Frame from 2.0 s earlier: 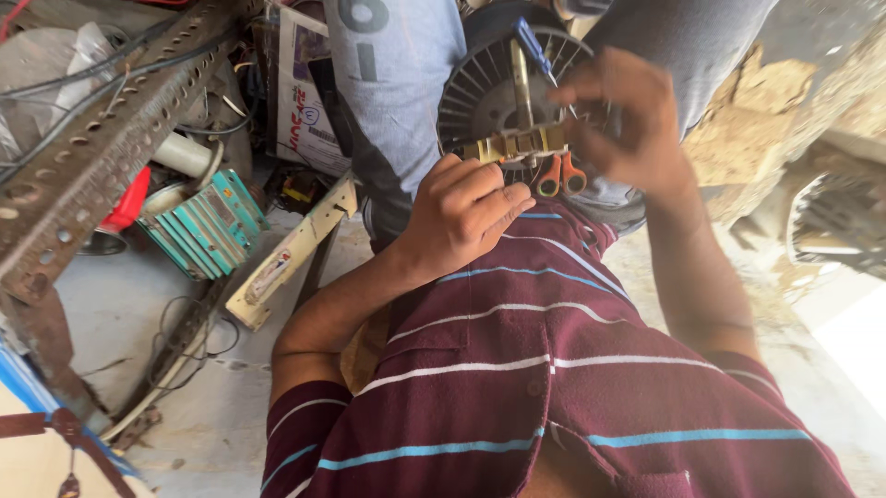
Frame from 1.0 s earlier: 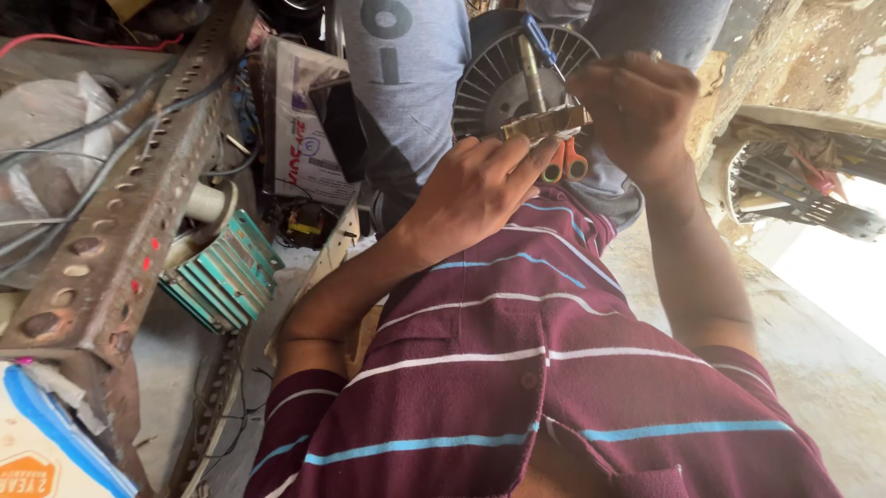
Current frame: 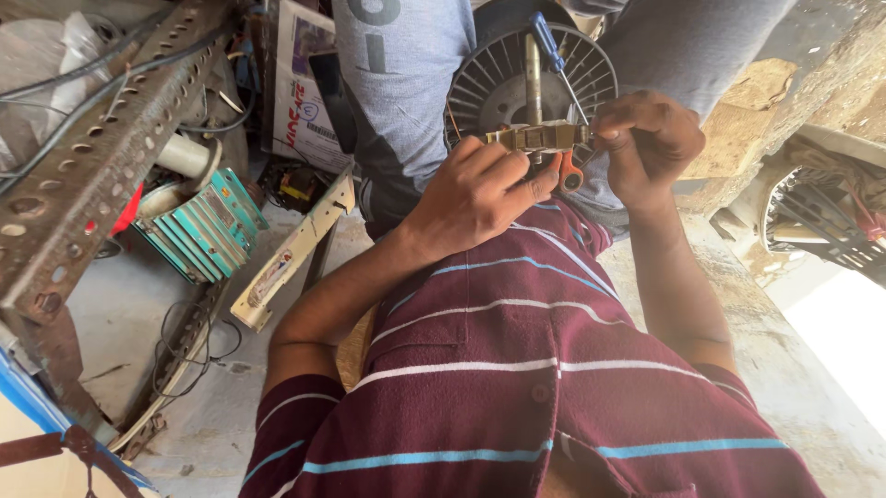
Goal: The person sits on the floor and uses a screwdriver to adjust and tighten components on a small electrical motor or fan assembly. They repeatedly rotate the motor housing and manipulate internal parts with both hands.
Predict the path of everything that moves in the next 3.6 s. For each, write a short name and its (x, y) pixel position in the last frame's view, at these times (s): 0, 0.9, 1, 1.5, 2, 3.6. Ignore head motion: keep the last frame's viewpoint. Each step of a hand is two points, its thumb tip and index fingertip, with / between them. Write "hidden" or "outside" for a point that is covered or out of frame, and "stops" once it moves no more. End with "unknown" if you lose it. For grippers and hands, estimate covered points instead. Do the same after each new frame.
thin copper winding wire: (454, 123) hidden hidden hidden hidden (498, 111)
left hand: (544, 193)/(556, 176) (554, 199)/(548, 196) (554, 197)/(545, 198) (543, 194)/(533, 194) (543, 191)/(530, 191) (518, 245)/(489, 252)
right hand: (606, 122)/(608, 125) (569, 100)/(582, 123) (577, 96)/(587, 122) (580, 93)/(600, 126) (601, 81)/(611, 121) (568, 105)/(571, 100)

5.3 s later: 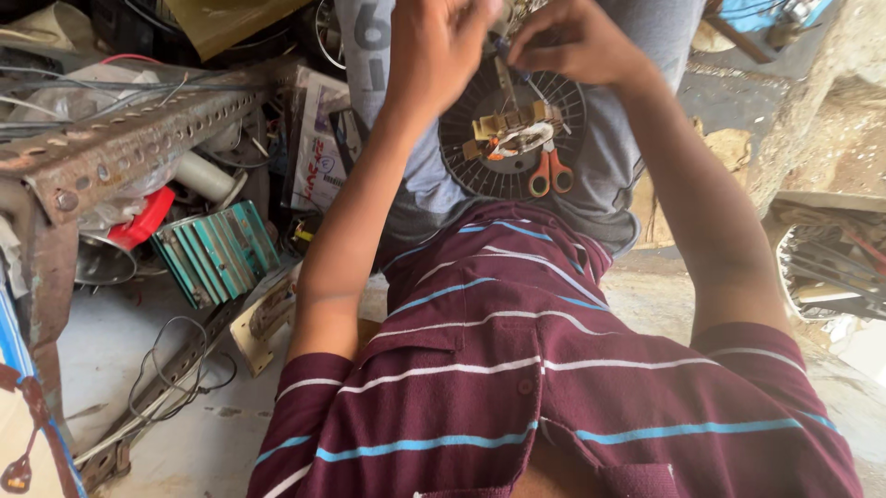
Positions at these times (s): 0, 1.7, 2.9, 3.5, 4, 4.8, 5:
left hand: (496, 24)/(482, 42) (537, 40)/(517, 24) unknown
right hand: (518, 70)/(511, 63) (510, 57)/(506, 41) (519, 62)/(524, 38) (552, 137)/(559, 115) (508, 180)/(513, 145) (520, 62)/(514, 42) (540, 88)/(534, 82)

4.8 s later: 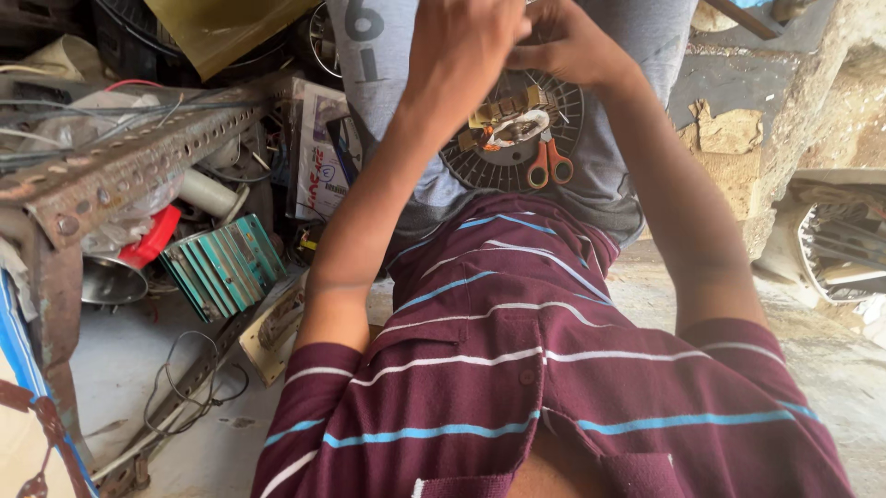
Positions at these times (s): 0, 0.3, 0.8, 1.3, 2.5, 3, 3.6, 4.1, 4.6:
metal fan motor stator with shaft: (512, 118) (518, 114) (512, 116) (530, 118) (530, 118) (513, 118) (533, 116) (517, 116) (535, 121)
thin copper winding wire: (454, 97) (455, 95) hidden hidden hidden hidden (453, 53) hidden hidden
right hand: (511, 57)/(503, 37) (533, 82)/(526, 77) (508, 166)/(510, 127) (511, 44)/(503, 23) (525, 72)/(519, 65) (516, 164)/(513, 132) (530, 80)/(521, 72) (515, 166)/(511, 141) (524, 62)/(512, 47)

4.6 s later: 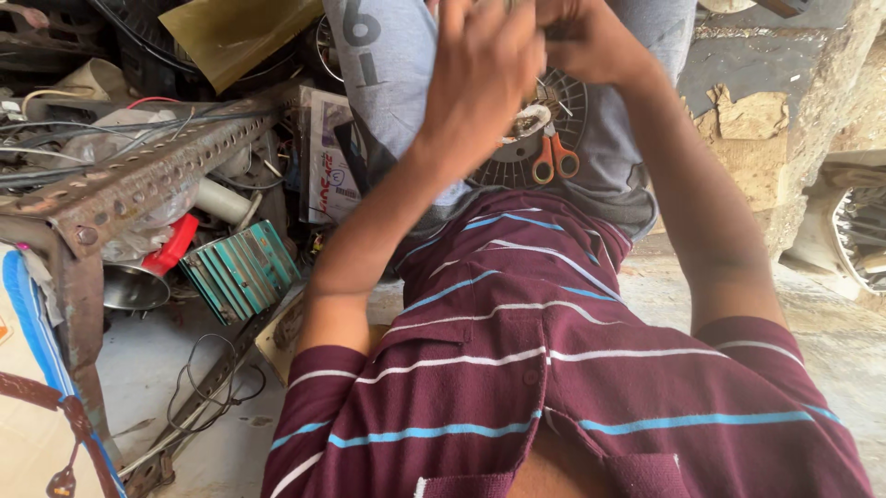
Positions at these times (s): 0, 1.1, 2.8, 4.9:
left hand: (519, 57)/(513, 65) outside/(523, 7) (516, 93)/(518, 81) (526, 61)/(518, 62)

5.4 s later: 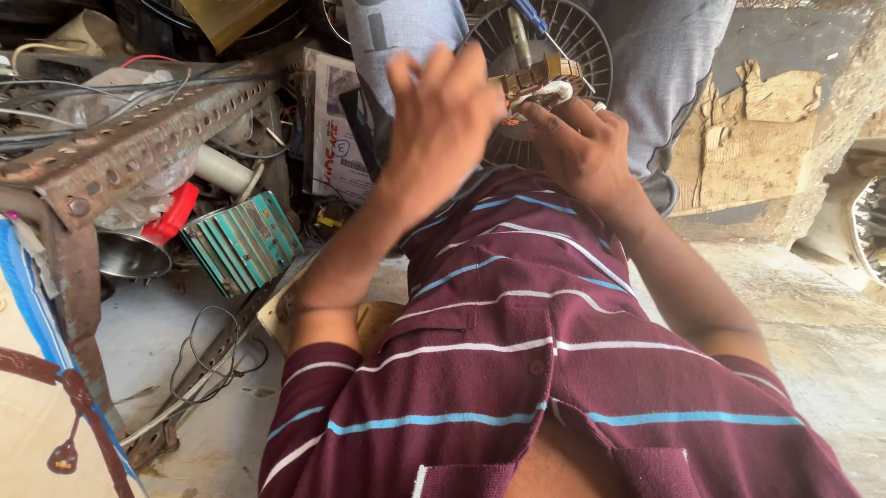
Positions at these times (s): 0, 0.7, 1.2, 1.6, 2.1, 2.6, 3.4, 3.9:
left hand: (501, 106)/(492, 110) (531, 149)/(526, 147) (505, 28)/(490, 23) outside (496, 119)/(486, 118) outside (503, 59)/(484, 53) unknown
right hand: (532, 132)/(525, 106) (561, 51)/(542, 44) (529, 141)/(529, 108) (533, 23)/(526, 4) (541, 130)/(520, 105) (539, 15)/outside (537, 139)/(524, 100) (551, 12)/outside

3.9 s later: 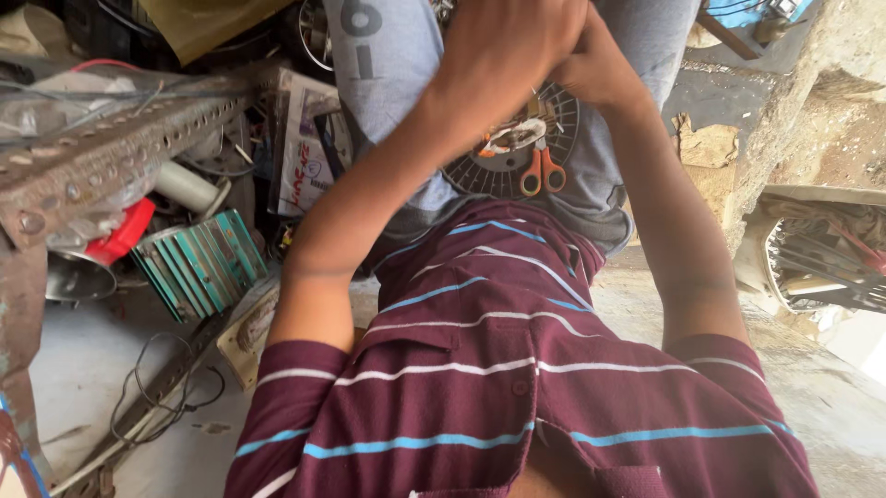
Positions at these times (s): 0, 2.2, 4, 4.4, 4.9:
right hand: (527, 59)/(532, 18) (503, 135)/(520, 106) (514, 76)/(506, 63) (524, 100)/(524, 96) (516, 148)/(531, 139)

